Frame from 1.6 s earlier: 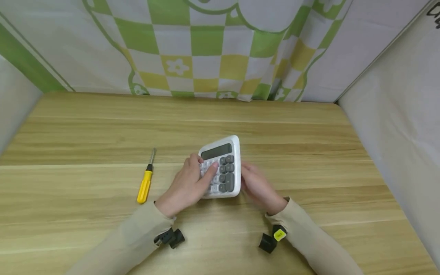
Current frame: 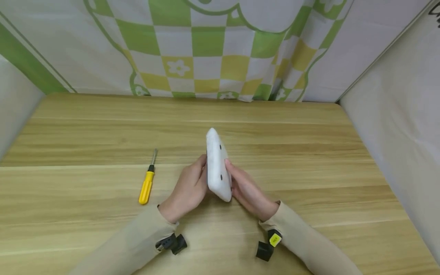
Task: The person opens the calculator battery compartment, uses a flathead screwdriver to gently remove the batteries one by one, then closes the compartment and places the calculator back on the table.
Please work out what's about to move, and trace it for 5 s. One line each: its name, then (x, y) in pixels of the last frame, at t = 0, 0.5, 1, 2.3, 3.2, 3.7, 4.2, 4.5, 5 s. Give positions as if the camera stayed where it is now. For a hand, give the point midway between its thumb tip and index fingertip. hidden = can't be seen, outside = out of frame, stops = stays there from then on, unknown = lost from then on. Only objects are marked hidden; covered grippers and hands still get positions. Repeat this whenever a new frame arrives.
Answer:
left hand: (208, 160) (203, 156) (199, 154) (202, 163) (199, 166) (196, 161) stops
right hand: (216, 160) (220, 163) (223, 162) (232, 162) (234, 163) (235, 163) (234, 167) stops

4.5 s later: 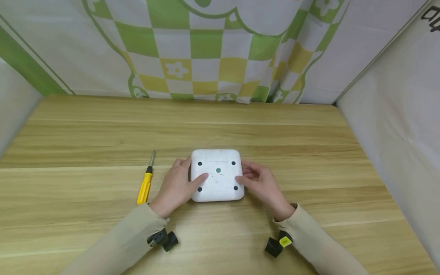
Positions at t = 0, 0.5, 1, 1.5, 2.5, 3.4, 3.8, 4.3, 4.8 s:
right hand: (232, 170) (231, 170) (230, 171) (230, 171) (230, 170) (221, 164) (214, 162) (209, 161) (210, 161)

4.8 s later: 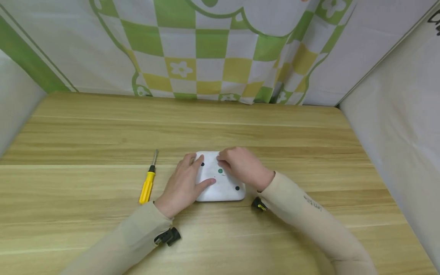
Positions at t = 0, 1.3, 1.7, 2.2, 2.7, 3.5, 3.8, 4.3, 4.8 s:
small white battery cover: (216, 158) (215, 159) (214, 159) (214, 158) (214, 157) (215, 152) (214, 153) (215, 154) (226, 152)
right hand: (213, 162) (216, 164) (215, 164) (215, 163) (212, 161) (211, 155) (212, 156) (214, 158) (223, 157)

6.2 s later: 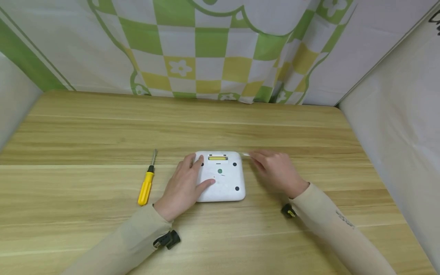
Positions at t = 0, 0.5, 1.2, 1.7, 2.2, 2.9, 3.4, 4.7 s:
small white battery cover: (247, 154) (252, 157) (257, 160) (258, 161) (257, 162) (261, 162) stops
right hand: (244, 157) (248, 159) (252, 164) (252, 166) (252, 166) (247, 165) (235, 170) (223, 179)

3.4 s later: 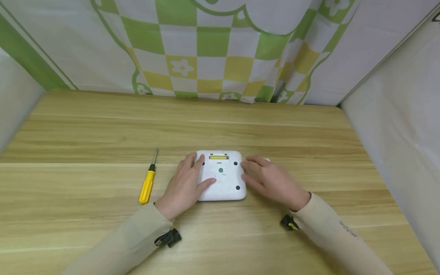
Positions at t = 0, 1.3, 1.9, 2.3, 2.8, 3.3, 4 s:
right hand: (236, 169) (224, 179) stops

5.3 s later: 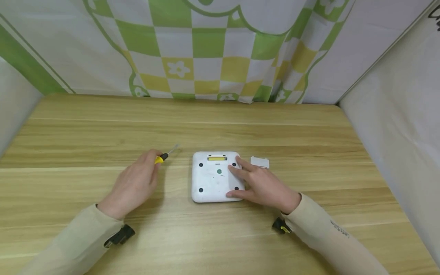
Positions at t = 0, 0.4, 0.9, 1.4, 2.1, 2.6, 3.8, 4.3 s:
yellow-handled screwdriver: (158, 160) (163, 163) (171, 164) (178, 164) (189, 160) (197, 156) (191, 146) (179, 152)
left hand: (157, 160) (164, 161) (172, 164) (179, 165) (185, 161) (185, 157) (189, 150) (182, 153)

